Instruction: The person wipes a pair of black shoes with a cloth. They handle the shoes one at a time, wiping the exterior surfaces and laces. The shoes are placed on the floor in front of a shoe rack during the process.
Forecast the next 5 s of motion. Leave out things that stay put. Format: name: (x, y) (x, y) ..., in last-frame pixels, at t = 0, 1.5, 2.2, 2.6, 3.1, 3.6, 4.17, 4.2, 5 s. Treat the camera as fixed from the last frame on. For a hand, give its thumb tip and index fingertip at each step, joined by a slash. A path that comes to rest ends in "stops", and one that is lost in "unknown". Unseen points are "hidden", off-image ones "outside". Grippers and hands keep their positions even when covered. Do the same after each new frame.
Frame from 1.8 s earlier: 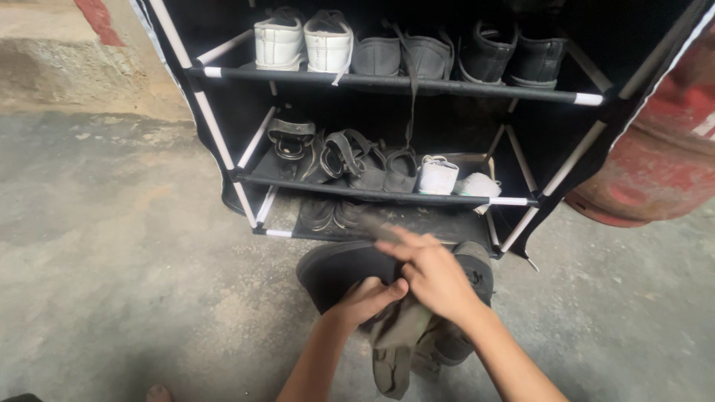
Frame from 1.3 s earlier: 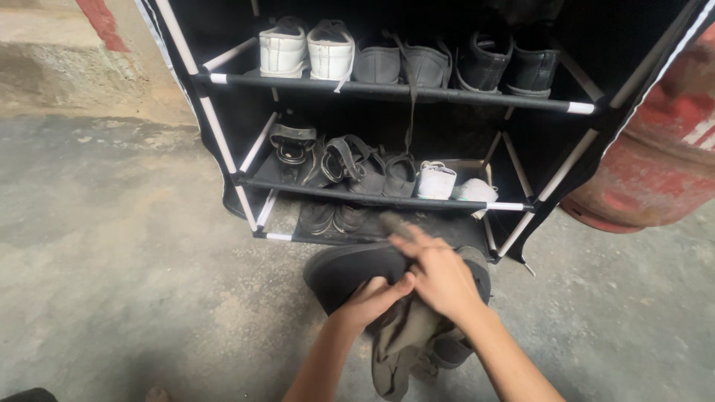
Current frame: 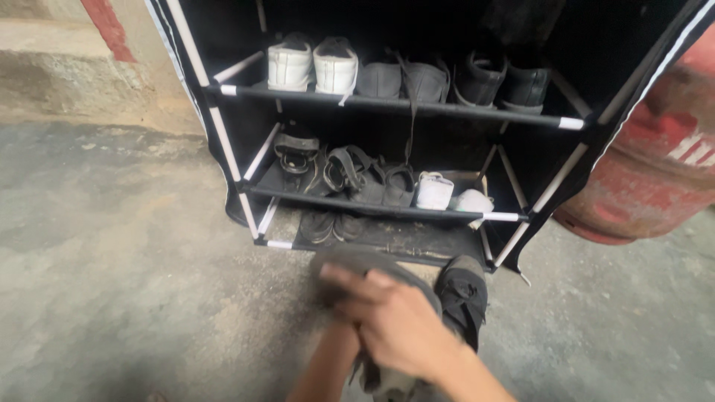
black canvas shoe: (374, 277) (377, 288) (364, 289) (369, 289) (345, 282) (336, 286) (344, 280) (343, 279) (368, 282)
olive green cloth: (382, 363) (439, 338) (345, 314) (385, 362) (367, 352) (363, 336) (368, 339) (368, 338) (371, 373)
left hand: (381, 313)/(384, 287) (382, 336)/(381, 314) (364, 322)/(361, 313) (368, 321)/(365, 310) (359, 314)/(359, 295) (350, 320)/(349, 297) (351, 322)/(352, 301) (351, 323)/(351, 302) (375, 315)/(376, 298)
right hand: (369, 325)/(343, 316) (349, 325)/(348, 306) (350, 324)/(328, 305) (345, 320)/(352, 310) (355, 288)/(325, 255) (375, 296)/(332, 262) (391, 298)/(355, 254) (389, 302)/(351, 261) (371, 317)/(335, 298)

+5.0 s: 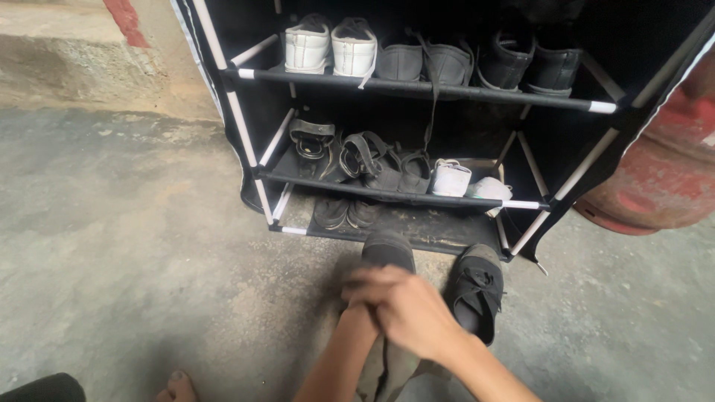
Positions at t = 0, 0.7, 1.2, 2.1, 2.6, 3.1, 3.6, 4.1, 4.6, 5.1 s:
black canvas shoe: (383, 268) (372, 265) (366, 261) (353, 267) (358, 261) (371, 264) (355, 264) (356, 263) (363, 280) (369, 279)
olive green cloth: (391, 357) (398, 329) (394, 330) (387, 336) (402, 345) (410, 342) (431, 317) (397, 300) (430, 334) (430, 326)
left hand: (390, 301)/(391, 284) (384, 306)/(386, 292) (380, 304)/(381, 293) (376, 306)/(380, 297) (376, 294)/(374, 293) (406, 276)/(414, 261) (402, 261)/(404, 263) (397, 288)/(389, 269) (407, 284)/(410, 263) (413, 281)/(416, 263)
right hand: (391, 302)/(354, 282) (407, 275)/(374, 237) (413, 284)/(384, 248) (395, 296)/(359, 246) (433, 297)/(415, 258) (399, 295)/(365, 270) (446, 257)/(415, 191) (377, 347)/(333, 343) (420, 267)/(388, 234) (427, 268)/(398, 237)

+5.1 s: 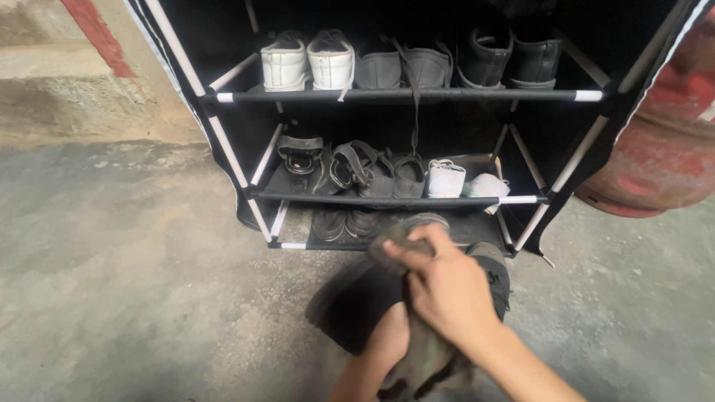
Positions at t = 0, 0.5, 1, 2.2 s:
black canvas shoe: (364, 293) (376, 266) (373, 276) (379, 253)
olive green cloth: (425, 341) (410, 295) (402, 352) (451, 301)
left hand: (410, 291)/(411, 272) (413, 299)/(412, 282) (410, 300)/(405, 282) (414, 266)/(411, 287)
right hand: (418, 279)/(386, 249) (367, 334)/(339, 312) (374, 313)/(335, 300) (467, 217)/(442, 187)

